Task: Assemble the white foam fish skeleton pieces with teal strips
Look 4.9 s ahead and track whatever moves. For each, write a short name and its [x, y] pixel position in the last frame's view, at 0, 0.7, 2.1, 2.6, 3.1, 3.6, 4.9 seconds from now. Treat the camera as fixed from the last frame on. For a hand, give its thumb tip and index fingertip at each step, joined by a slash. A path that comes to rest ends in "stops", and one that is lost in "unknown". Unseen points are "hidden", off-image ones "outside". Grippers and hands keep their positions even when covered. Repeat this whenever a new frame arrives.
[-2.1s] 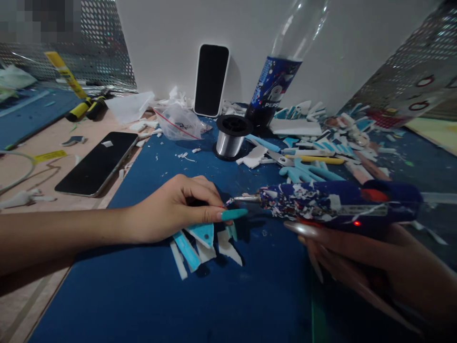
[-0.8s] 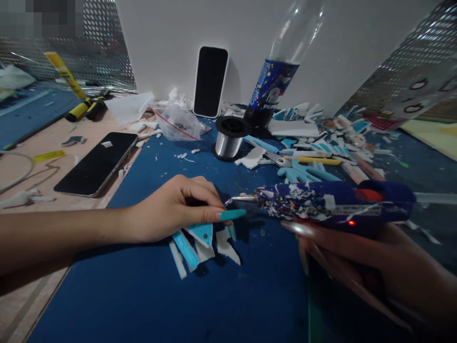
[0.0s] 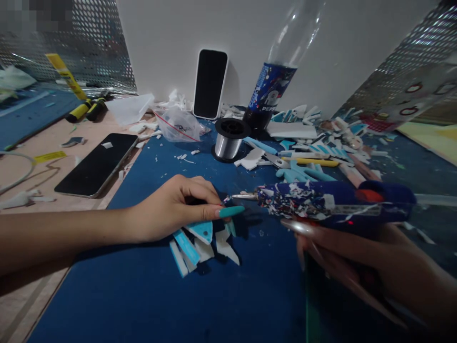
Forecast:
dark blue hot glue gun: [337, 203] hidden [423, 209] stops
white and teal foam fish skeleton: [203, 238] [202, 245] [201, 264] [200, 251] [204, 229] [209, 229] [211, 238]
left hand: [225, 213]/[226, 223] [227, 219]/[225, 231] [228, 233]/[227, 243] [230, 226]/[227, 232] [223, 201]/[223, 208] [229, 203]/[222, 222] [224, 220]/[229, 235]

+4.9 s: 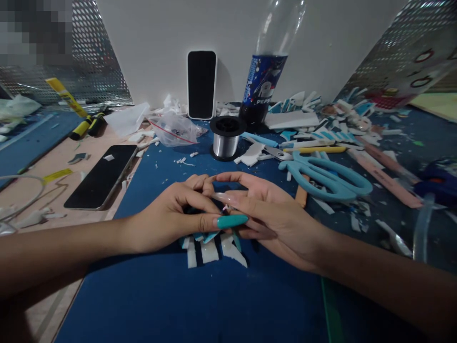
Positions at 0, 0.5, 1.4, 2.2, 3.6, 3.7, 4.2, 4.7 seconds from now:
left hand: [225, 221]/[230, 236] [227, 224]/[230, 237] [226, 227]/[229, 240] [226, 235]/[233, 246] stops
right hand: [218, 189]/[214, 181] [219, 190]/[213, 180] [216, 193]/[210, 184] [214, 196]/[211, 187] [213, 199]/[209, 192] stops

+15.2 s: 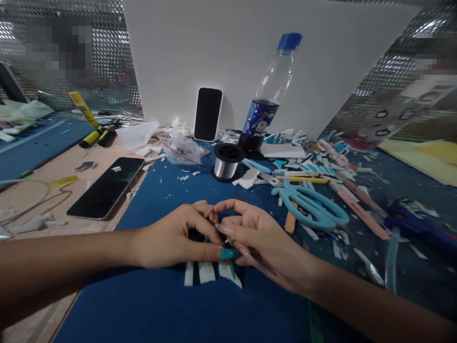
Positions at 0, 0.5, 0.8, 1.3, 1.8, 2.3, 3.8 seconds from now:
left hand: [227, 256]/[228, 265] [227, 256]/[227, 263] [227, 256]/[227, 264] [227, 255]/[225, 265] [228, 255]/[226, 265] [227, 255]/[226, 265] [226, 252]/[227, 242]
right hand: [215, 220]/[213, 214] [217, 220]/[213, 213] [216, 220]/[212, 213] [216, 220]/[212, 213] [216, 221]/[214, 214] [216, 221]/[212, 214] [222, 210]/[219, 206]

